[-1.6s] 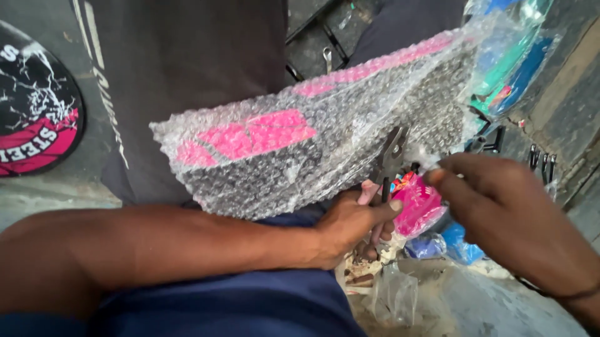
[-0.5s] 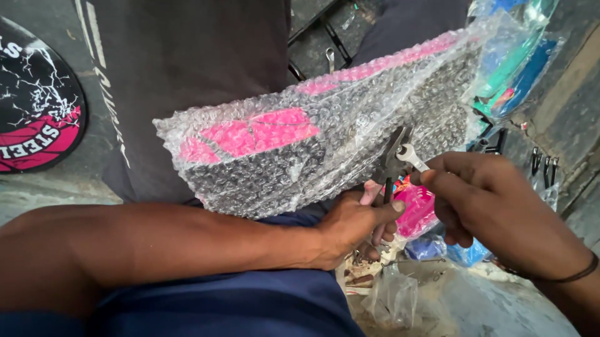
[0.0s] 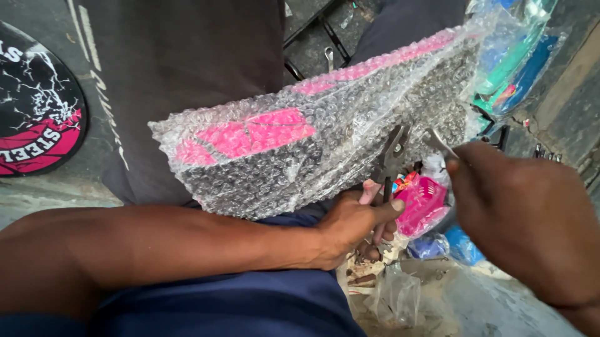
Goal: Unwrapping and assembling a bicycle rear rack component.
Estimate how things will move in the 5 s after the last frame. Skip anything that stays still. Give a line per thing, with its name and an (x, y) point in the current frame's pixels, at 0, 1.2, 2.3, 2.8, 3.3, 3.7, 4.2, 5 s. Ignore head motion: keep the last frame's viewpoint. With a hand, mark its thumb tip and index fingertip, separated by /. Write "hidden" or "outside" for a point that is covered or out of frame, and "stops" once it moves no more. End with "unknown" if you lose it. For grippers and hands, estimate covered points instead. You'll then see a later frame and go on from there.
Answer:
small silver open-end wrench: (452, 155) (423, 169) (422, 170) (435, 163) (423, 167) (424, 169) (432, 142) (443, 151)
right hand: (448, 169)/(455, 162) (420, 173)/(431, 200) (424, 175)/(428, 194) (441, 170)/(449, 170) (415, 179)/(422, 194) (427, 173)/(429, 188) (456, 177)/(450, 168) (444, 162)/(455, 159)

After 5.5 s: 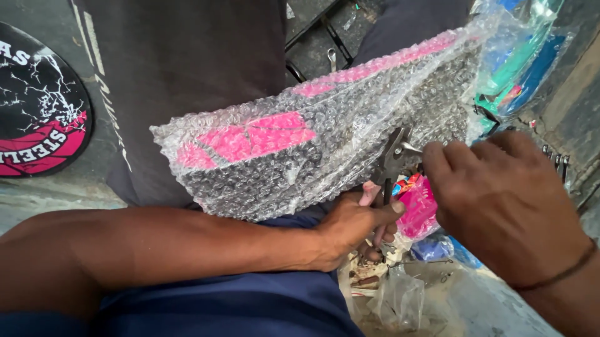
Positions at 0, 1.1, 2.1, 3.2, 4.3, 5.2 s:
small silver open-end wrench: (422, 153) (450, 156) (424, 188) (426, 155) (448, 117) (447, 163)
right hand: (448, 179)/(447, 173) (451, 163)/(462, 162) (422, 187)/(418, 194) (436, 170)/(434, 164) (469, 155)/(463, 130) (458, 174)/(461, 169)

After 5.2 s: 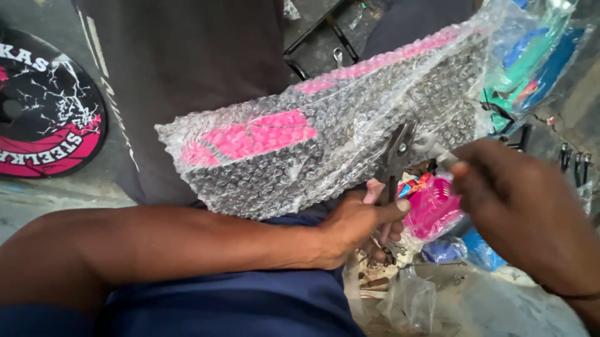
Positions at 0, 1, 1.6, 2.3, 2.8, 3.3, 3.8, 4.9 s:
small silver open-end wrench: (448, 160) (424, 176) (439, 145) (424, 151) (435, 163) (420, 131) (417, 174) (419, 170)
right hand: (460, 171)/(463, 166) (425, 179)/(431, 192) (439, 157)/(457, 150) (443, 160)/(436, 147) (451, 177)/(442, 162) (461, 153)/(453, 132) (419, 183)/(412, 187) (424, 180)/(416, 182)

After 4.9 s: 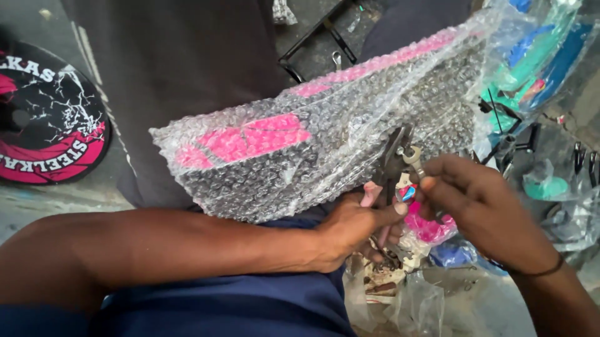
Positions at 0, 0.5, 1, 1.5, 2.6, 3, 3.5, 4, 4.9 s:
bubble-wrapped black and pink seat pad: (324, 131) (324, 131) (324, 131) (324, 131) (324, 131) (324, 131) (345, 126) (337, 106) (313, 18)
pink-handled pliers: (389, 174) (388, 173) (390, 177) (399, 222) (339, 208) (448, 233) hidden hidden hidden
small silver open-end wrench: (422, 175) (424, 147) (417, 152) (496, 143) (443, 183) hidden hidden hidden hidden
left hand: (405, 209)/(399, 219) (405, 208)/(397, 222) (405, 210)/(400, 225) (359, 277)/(413, 266) (312, 269)/(318, 270) (403, 236)/(387, 195) (405, 83)/(360, 67) (362, 23)/(313, 22) (320, 117)/(301, 73)
right hand: (427, 185)/(420, 188) (455, 165)/(455, 155) (408, 168)/(425, 156) (465, 141)/(463, 145) (423, 186)/(420, 186) (465, 211)/(456, 213) (361, 185)/(364, 184) (476, 165)/(466, 163) (387, 63)/(361, 44)

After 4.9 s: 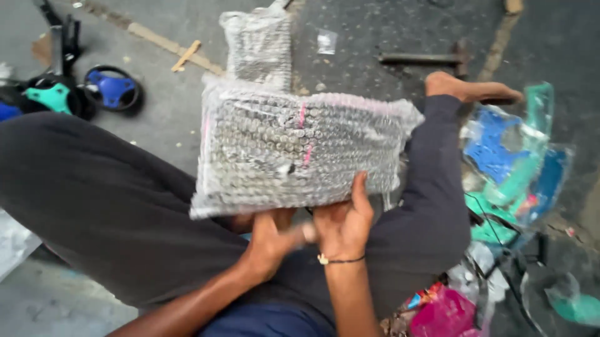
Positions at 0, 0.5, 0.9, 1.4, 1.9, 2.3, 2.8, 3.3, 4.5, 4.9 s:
bubble-wrapped black and pink seat pad: (305, 152) (319, 169) (321, 198) (179, 112) (223, 107) (278, 120) (346, 152) (339, 154) (323, 202) (327, 204)
black metal rack frame: (313, 169) (313, 169) (313, 169) (313, 169) (349, 174) (387, 260) (320, 263) (325, 262) (310, 276) (317, 271)
left hand: (307, 225)/(297, 187) (245, 150)/(278, 146) (299, 167)/(304, 153) (228, 100)/(238, 100) (232, 82)/(232, 83) (254, 71)/(247, 69) (334, 128)/(320, 127) (324, 126)/(312, 120) (312, 189)/(320, 195) (312, 192)/(313, 200)
right hand: (363, 183)/(344, 167) (406, 193)/(411, 164) (384, 181)/(356, 181) (366, 171)/(366, 167) (340, 205)/(345, 203) (459, 209)/(452, 192) (364, 186)/(367, 172) (372, 189)/(372, 178) (347, 208)/(358, 201) (356, 213)/(391, 188)

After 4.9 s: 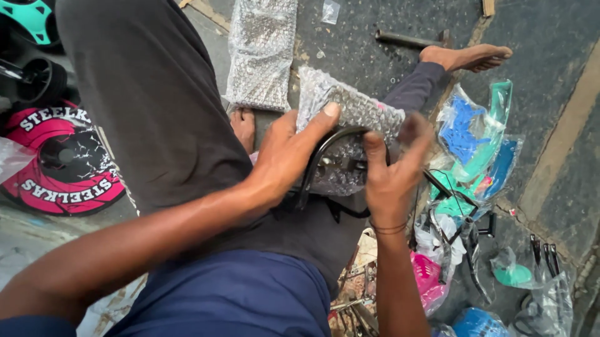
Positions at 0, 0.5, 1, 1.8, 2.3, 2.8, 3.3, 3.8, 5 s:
bubble-wrapped black and pink seat pad: (342, 126) (348, 129) (351, 133) (357, 144) (339, 131) (326, 121) (376, 143) (363, 137) (365, 142)
black metal rack frame: (336, 173) (343, 174) (349, 173) (350, 170) (325, 149) (305, 133) (378, 170) (371, 166) (364, 172)
left hand: (331, 110)/(324, 129) (331, 114)/(339, 120) (341, 144)/(326, 130) (348, 150)/(332, 137) unknown
right hand: (370, 134)/(402, 118) (389, 140)/(391, 138) (398, 139)/(373, 128) (539, 297)/(559, 291) (392, 229)/(397, 227) (390, 217)/(392, 213) (417, 216)/(430, 213) (354, 184)/(361, 174) (367, 205)/(380, 170)

